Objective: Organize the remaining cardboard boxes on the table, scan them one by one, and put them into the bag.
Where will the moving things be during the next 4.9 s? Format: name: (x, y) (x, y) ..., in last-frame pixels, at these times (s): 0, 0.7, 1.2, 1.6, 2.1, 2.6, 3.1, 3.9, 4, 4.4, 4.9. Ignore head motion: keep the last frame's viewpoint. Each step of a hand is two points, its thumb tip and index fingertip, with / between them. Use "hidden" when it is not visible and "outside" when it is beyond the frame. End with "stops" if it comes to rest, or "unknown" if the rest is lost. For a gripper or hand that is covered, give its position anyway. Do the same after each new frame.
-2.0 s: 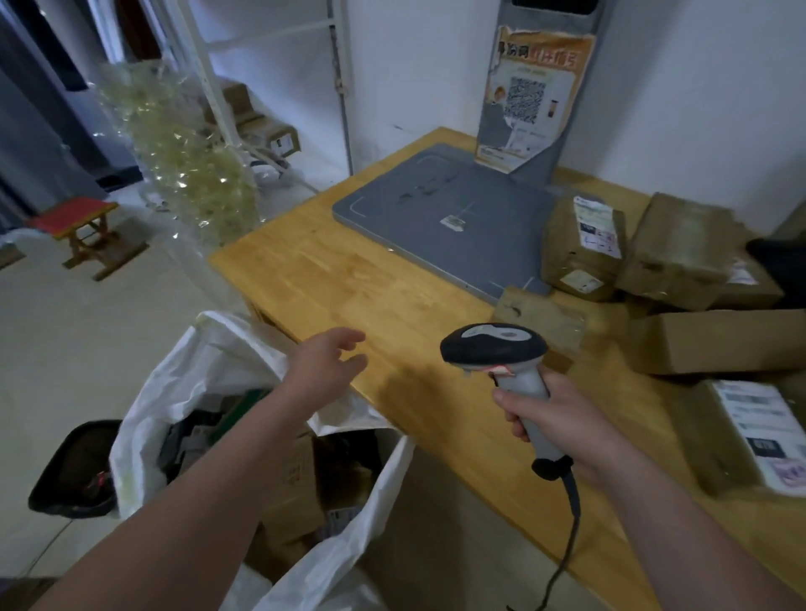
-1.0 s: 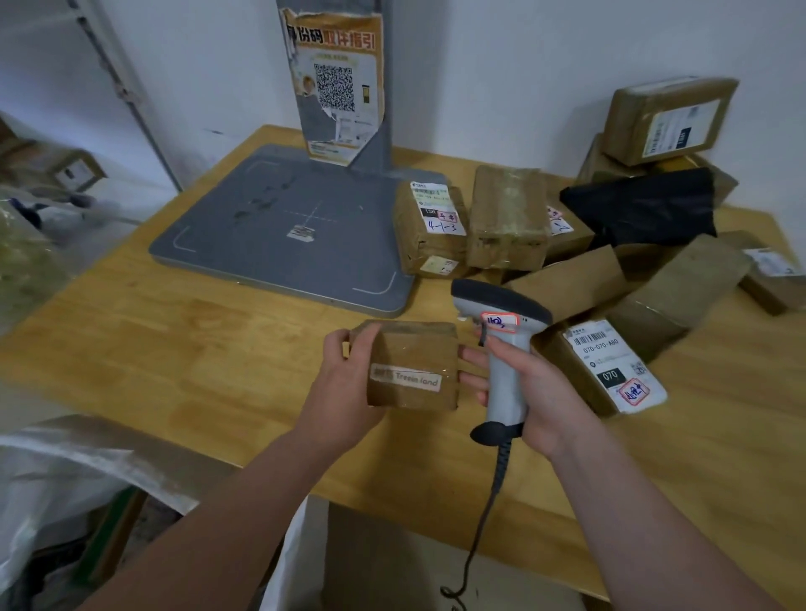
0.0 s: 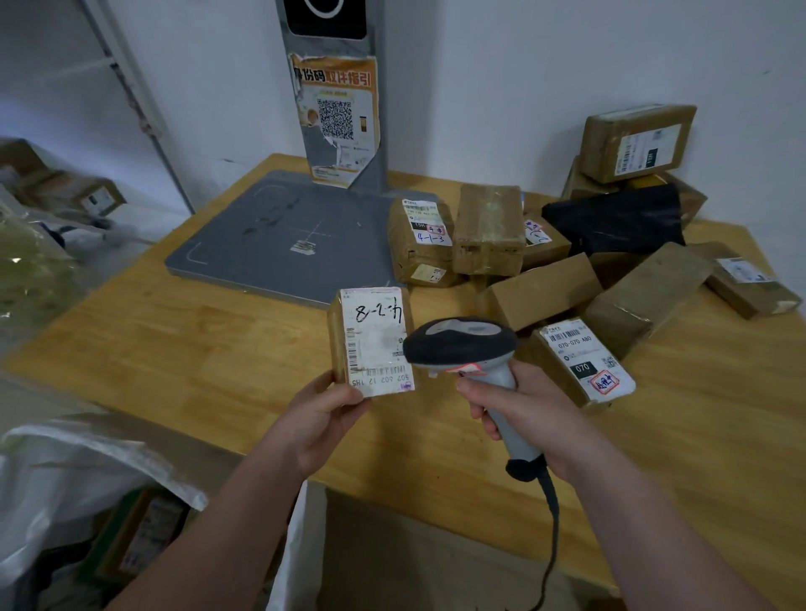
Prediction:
gray and black barcode scanner: (489, 378) (470, 372) (454, 372) (345, 392) (240, 443) (372, 374) (611, 357) (566, 407) (557, 414) (538, 410) (534, 409)
small cardboard box marked 4-2-8: (373, 341) (368, 363) (347, 367) (220, 437) outside hidden hidden hidden hidden hidden hidden
small cardboard box with 070 label and red-bordered sticker: (579, 363) (579, 363) (579, 363) (579, 363) (579, 363) (579, 363) (560, 370) (481, 394) (471, 399) (443, 399) (412, 384)
left hand: (359, 396)/(367, 371) (333, 367)/(340, 368) (313, 371)/(321, 375) (180, 426)/(182, 417) (28, 574)/outside (242, 400)/(241, 386) (489, 360)/(491, 345) (479, 387)/(463, 373) (467, 397)/(454, 382) (427, 427)/(409, 394) (433, 436)/(403, 398)
right hand: (453, 383)/(459, 385) (437, 387)/(446, 382) (421, 388)/(435, 390) (316, 411)/(324, 408) (216, 469)/(228, 461) (345, 387)/(355, 396) (579, 347)/(587, 348) (537, 395)/(532, 395) (529, 403)/(522, 401) (505, 399)/(500, 391) (495, 395)/(497, 408)

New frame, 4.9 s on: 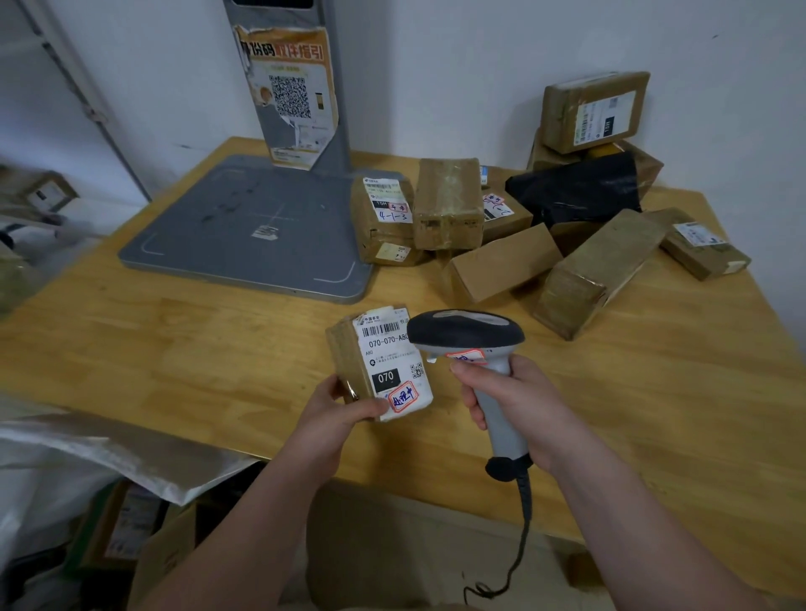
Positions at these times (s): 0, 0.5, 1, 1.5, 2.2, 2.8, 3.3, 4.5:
gray and black barcode scanner: (486, 374) (480, 376) (444, 376) (350, 377) (241, 422) (395, 318) (552, 284) (513, 391)
small cardboard box with 070 label and red-bordered sticker: (380, 363) (375, 363) (332, 368) (250, 398) (46, 603) hidden hidden hidden
long cardboard box with 010 label and yellow sticker: (504, 263) (504, 263) (504, 263) (504, 263) (504, 263) (504, 263) (505, 266) (442, 366)
left hand: (393, 409)/(367, 375) (385, 410)/(358, 374) (342, 414)/(323, 385) (222, 423)/(194, 401) (15, 540)/outside (286, 299)/(286, 293) (487, 302)/(471, 246) (465, 418)/(406, 353)
right hand: (449, 364)/(452, 376) (438, 367)/(461, 399) (400, 369)/(415, 392) (306, 376)/(324, 389) (206, 435)/(225, 445) (362, 314)/(366, 318) (527, 267)/(528, 270) (488, 369)/(480, 373)

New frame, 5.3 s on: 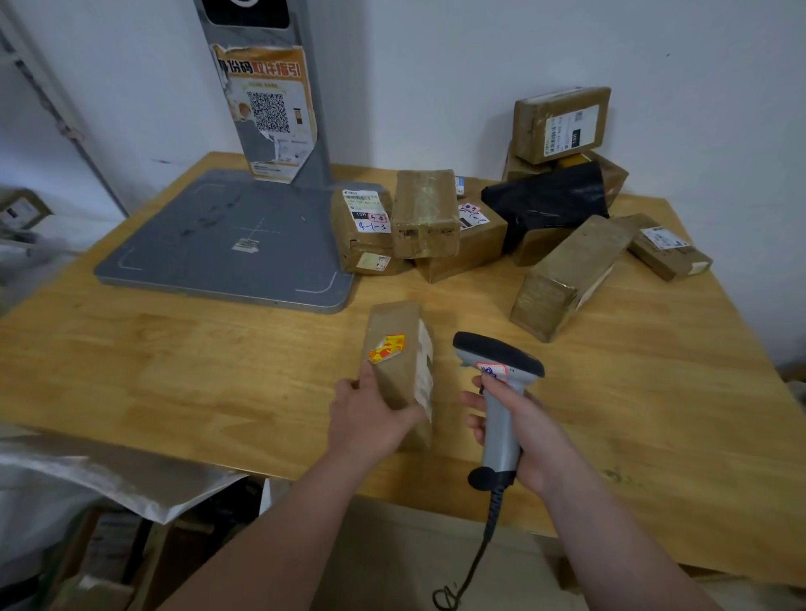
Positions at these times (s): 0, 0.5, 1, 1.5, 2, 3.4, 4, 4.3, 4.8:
gray and black barcode scanner: (500, 397) (494, 398) (506, 392) (498, 389) (465, 373) (422, 380) (241, 434) (212, 436) (256, 368)
long cardboard box with 010 label and yellow sticker: (398, 372) (384, 378) (389, 377) (371, 410) (421, 407) (357, 404) (8, 591) outside (86, 579)
left hand: (420, 404)/(371, 358) (395, 408)/(371, 373) (400, 374)/(421, 353) (370, 350)/(353, 379) (375, 377)/(386, 396) (342, 395)/(342, 382) (34, 593)/outside (13, 610)/outside (119, 398)/(122, 397)
right hand: (475, 376)/(466, 379) (460, 382)/(459, 389) (470, 374)/(471, 380) (463, 372)/(463, 379) (432, 363)/(441, 379) (390, 367)/(383, 375) (190, 441)/(202, 445) (165, 443)/(174, 447) (214, 363)/(224, 369)

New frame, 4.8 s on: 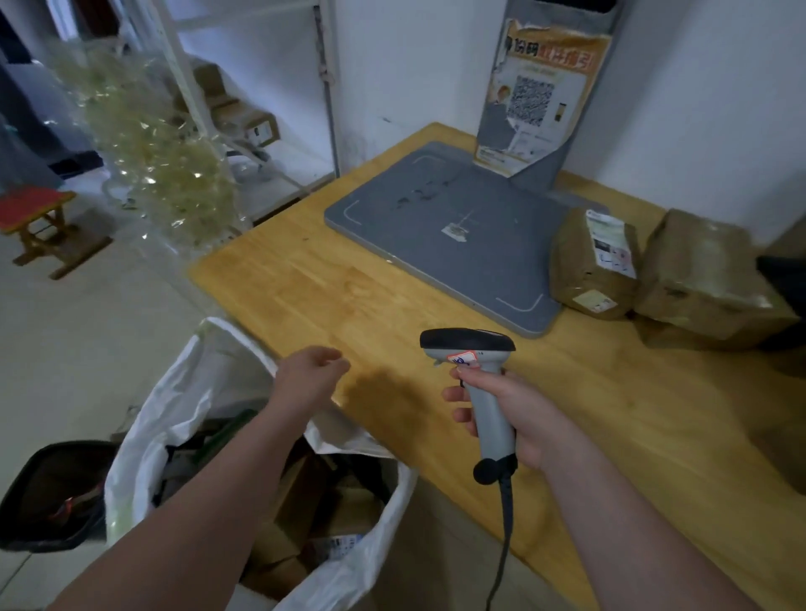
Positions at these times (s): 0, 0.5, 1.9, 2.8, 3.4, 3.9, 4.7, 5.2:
gray and black barcode scanner: (482, 388) (605, 346) outside outside outside outside outside (693, 442)
large taped cardboard box marked 2-2-1: outside outside outside (734, 470) (742, 466) (747, 469) (752, 469) (562, 417)
left hand: (348, 355)/(343, 351) (508, 286)/(512, 284) outside (713, 521)/(692, 434) (736, 536)/(704, 439) (737, 534)/(704, 440) (727, 508)/(659, 436) (504, 421)/(495, 416)
right hand: (449, 368)/(446, 371) (574, 316)/(569, 322) outside outside outside outside outside (666, 415)/(629, 422)

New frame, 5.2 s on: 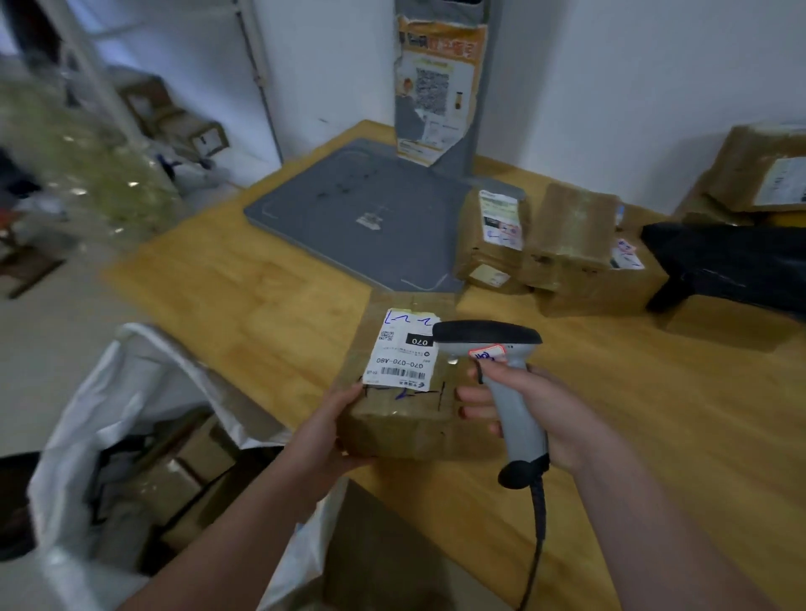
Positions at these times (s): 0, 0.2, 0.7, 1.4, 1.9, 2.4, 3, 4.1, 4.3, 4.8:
gray and black barcode scanner: (506, 385) (392, 367) (264, 364) (233, 348) (227, 347) (226, 345) (159, 367) (151, 368) (142, 373) (132, 385)
large taped cardboard box marked 2-2-1: (403, 375) (306, 374) (130, 459) (175, 421) (161, 417) (164, 412) (187, 405) stops
large white woven bag: (176, 479) (176, 479) (176, 479) (176, 479) (176, 479) (176, 479) (204, 489) (182, 489) (143, 469) (105, 464)
left hand: (364, 386)/(367, 385) (246, 400)/(257, 392) (32, 478)/(41, 483) (77, 401)/(85, 422) (66, 404)/(81, 421) (128, 431)/(128, 432) (110, 461)/(88, 460) (17, 456)/(10, 446) outside outside
right hand: (476, 362)/(463, 375) (357, 348)/(356, 360) (223, 354)/(233, 365) (194, 338)/(210, 347) (187, 336)/(203, 346) (189, 333)/(201, 342) (130, 368)/(140, 365) (146, 390)/(157, 370) (140, 392)/(149, 374) (124, 411)/(135, 393)

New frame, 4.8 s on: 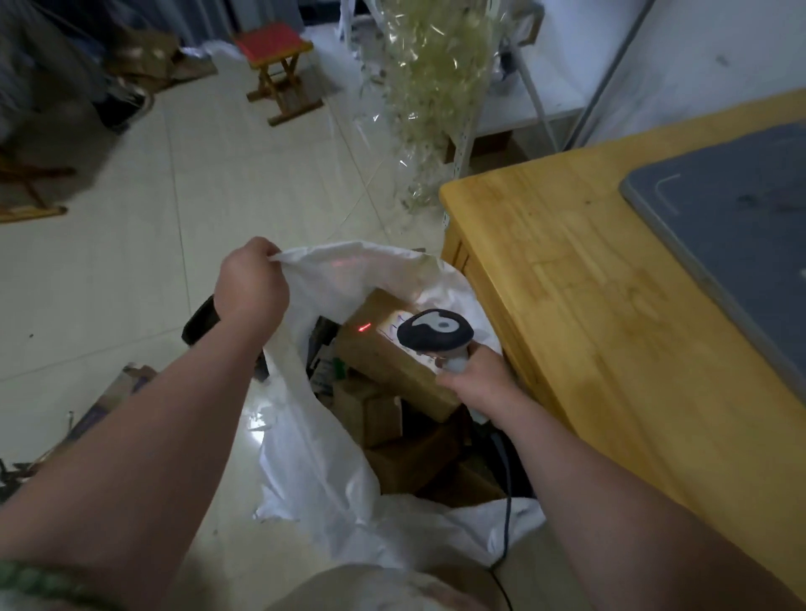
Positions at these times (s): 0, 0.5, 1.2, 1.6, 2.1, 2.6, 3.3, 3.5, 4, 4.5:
gray and black barcode scanner: (447, 349) (610, 397) outside outside outside outside outside hidden hidden outside
large white woven bag: (384, 409) (436, 449) (549, 522) stops
left hand: (258, 261)/(269, 252) (410, 314)/(408, 273) outside outside outside outside outside outside outside (638, 515)/(619, 479)
right hand: (435, 379)/(442, 356) (576, 415)/(586, 403) outside outside outside outside outside outside outside outside

